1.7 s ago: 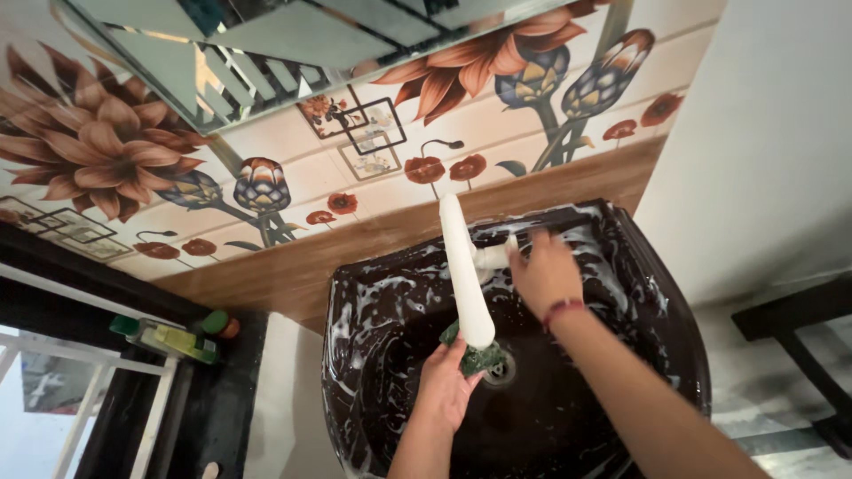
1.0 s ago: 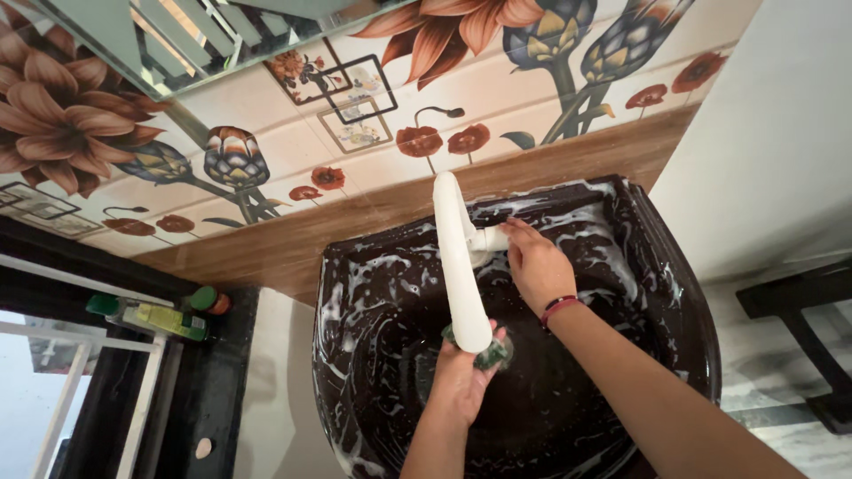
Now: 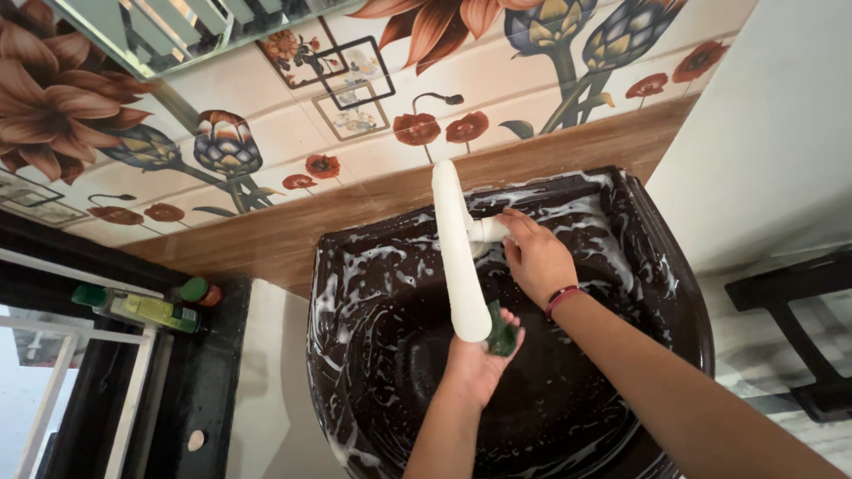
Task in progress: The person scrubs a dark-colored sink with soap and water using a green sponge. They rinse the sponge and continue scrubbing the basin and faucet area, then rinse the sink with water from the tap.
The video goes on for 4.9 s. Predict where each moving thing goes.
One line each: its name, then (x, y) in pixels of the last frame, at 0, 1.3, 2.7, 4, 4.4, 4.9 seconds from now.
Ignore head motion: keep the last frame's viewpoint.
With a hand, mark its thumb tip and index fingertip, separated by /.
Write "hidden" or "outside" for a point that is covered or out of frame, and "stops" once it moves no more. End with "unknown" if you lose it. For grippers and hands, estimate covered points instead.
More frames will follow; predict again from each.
green scouring sponge: (501, 333) (523, 329) (649, 206) (706, 211) (640, 185) (721, 360)
left hand: (485, 314)/(495, 317) (496, 307)/(483, 299) (490, 325)/(511, 324) (456, 362)/(482, 361) (449, 347)/(472, 346) (461, 388)/(488, 388)
right hand: (508, 242)/(500, 219) (515, 330)/(508, 332) (640, 235)/(650, 200) (710, 198)/(704, 205) (653, 193)/(649, 184) (687, 378)/(726, 356)

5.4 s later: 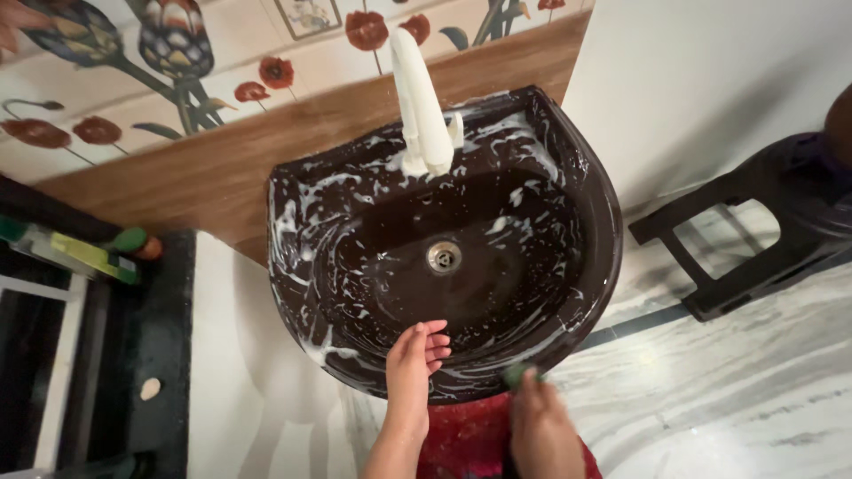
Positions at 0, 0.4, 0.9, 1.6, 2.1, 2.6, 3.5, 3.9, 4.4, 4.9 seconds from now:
green scouring sponge: (518, 375) (475, 327) (453, 239) (420, 241) (427, 249) (415, 236) (438, 227) (394, 220) (336, 211) (237, 182)
white tap handle: (454, 132) (454, 132) (454, 132) (446, 128) (423, 113) (423, 113) (419, 125) stops
left hand: (418, 326)/(440, 324) (365, 324)/(389, 318) (404, 206)/(393, 192) (453, 141)/(458, 118) (386, 214)/(397, 213) (393, 235)/(414, 234) (418, 210)/(429, 217) (428, 192)/(422, 208) (337, 203)/(334, 205) (238, 177)/(231, 174)
right hand: (515, 396)/(523, 368) (483, 317)/(471, 317) (457, 219)/(446, 228) (435, 220)/(423, 226) (430, 236)/(425, 237) (415, 228)/(422, 229) (437, 131)/(437, 122) (453, 195)/(447, 182) (423, 255)/(419, 263) (393, 261)/(394, 276)

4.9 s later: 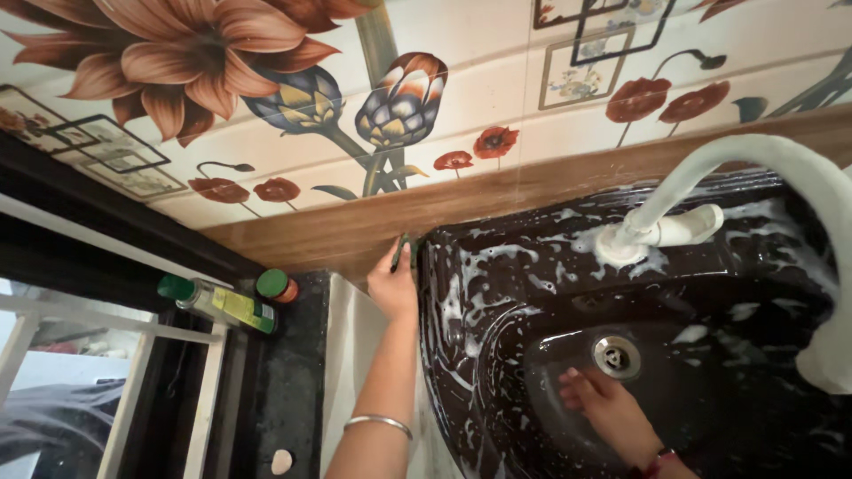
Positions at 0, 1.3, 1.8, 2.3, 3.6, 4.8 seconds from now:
green scouring sponge: (403, 250) (575, 464) (629, 372) (628, 305) (662, 374) (380, 267)
white tap handle: (692, 226) (692, 226) (707, 235) (722, 245) (686, 241) (643, 215)
left hand: (406, 245)/(396, 239) (558, 448)/(554, 451) (581, 372)/(605, 364) (628, 302)/(640, 299) (632, 341)/(644, 342) (383, 266)/(381, 253)
right hand: (576, 373)/(565, 385) (601, 395)/(583, 410) (649, 205)/(650, 192) (686, 284)/(669, 255) (672, 257)/(667, 225) (662, 180)/(645, 202)

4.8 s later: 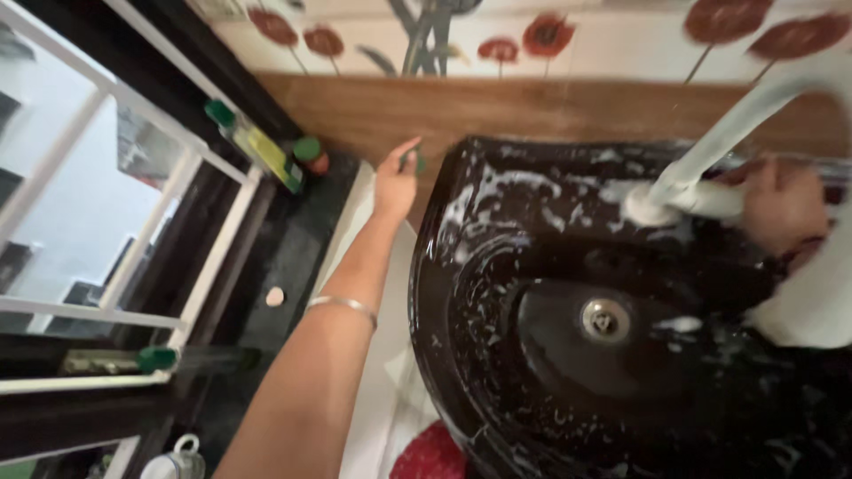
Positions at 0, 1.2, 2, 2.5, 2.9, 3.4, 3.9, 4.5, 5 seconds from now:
green scouring sponge: (413, 161) outside (681, 334) hidden hidden hidden outside outside outside
white tap handle: (722, 201) (801, 223) (753, 246) (792, 240) stops
left hand: (415, 159)/(419, 148) outside (641, 306)/(673, 306) (635, 273)/(636, 267) (746, 291)/(749, 260) (807, 239)/(799, 220) (815, 221)/(811, 212) (826, 225)/(823, 219) (819, 225)/(817, 218)
right hand: (765, 162)/(732, 186) (729, 332)/(715, 319) (757, 268)/(753, 228) (697, 292)/(659, 281) (699, 312)/(681, 294) (688, 343)/(677, 341) outside outside outside

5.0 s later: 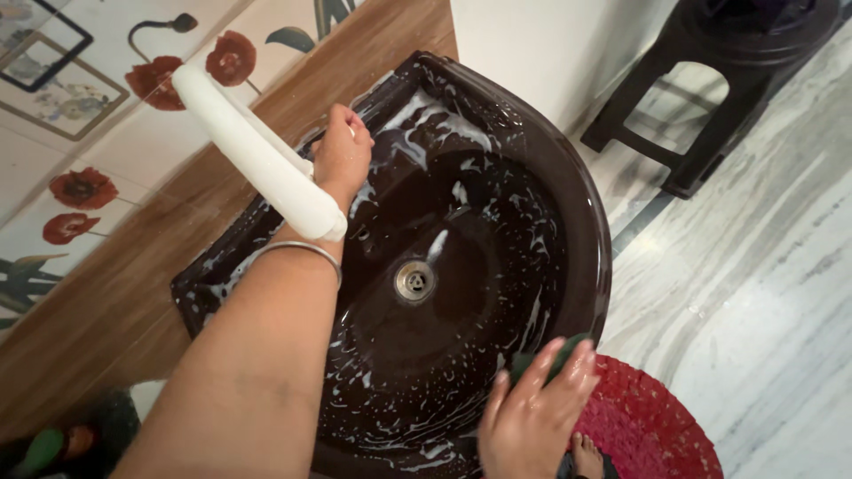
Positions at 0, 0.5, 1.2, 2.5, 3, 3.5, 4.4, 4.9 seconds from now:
green scouring sponge: (546, 362) hidden hidden (384, 282) (396, 265) (358, 297) hidden hidden
left hand: (359, 126)/(356, 122) (359, 128)/(354, 124) (358, 124)/(352, 119) (377, 145)/(364, 133) (373, 181)/(368, 152) (293, 428)/(284, 399) (241, 430)/(237, 398) (301, 411)/(297, 388)
right hand: (504, 372)/(558, 340) (396, 416)/(408, 418) (476, 423)/(488, 416) (404, 258)/(381, 254) (407, 239)/(391, 245) (341, 277)/(339, 288) outside (504, 300)/(518, 296)

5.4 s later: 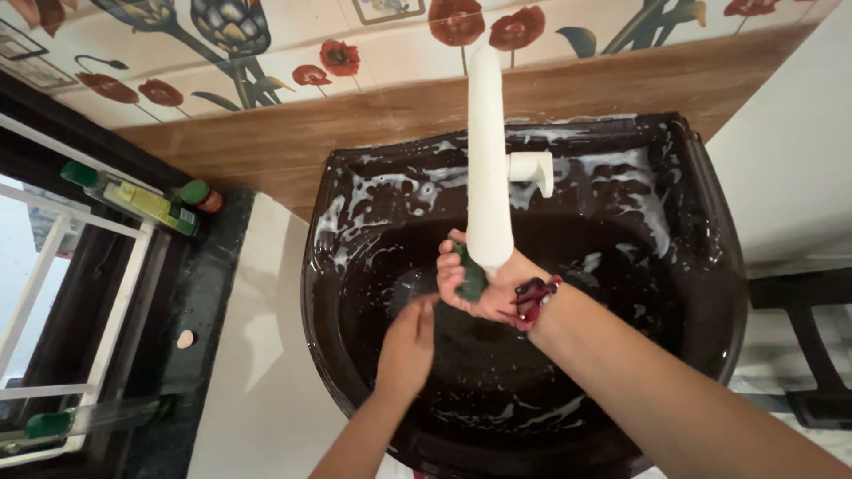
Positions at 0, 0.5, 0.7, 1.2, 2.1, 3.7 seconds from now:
green scouring sponge: (469, 273) (503, 295) (516, 304) (549, 327) hidden hidden
left hand: (430, 306)/(438, 300) (452, 362)/(451, 360) (424, 332)/(423, 332) (433, 295)/(457, 295) (501, 250)/(520, 250) (429, 260)/(449, 255)
right hand: (458, 232)/(457, 248) (495, 371)/(499, 374) (503, 478)/(482, 440) (556, 279)/(531, 298) (512, 264)/(521, 268) (580, 265)/(570, 275)

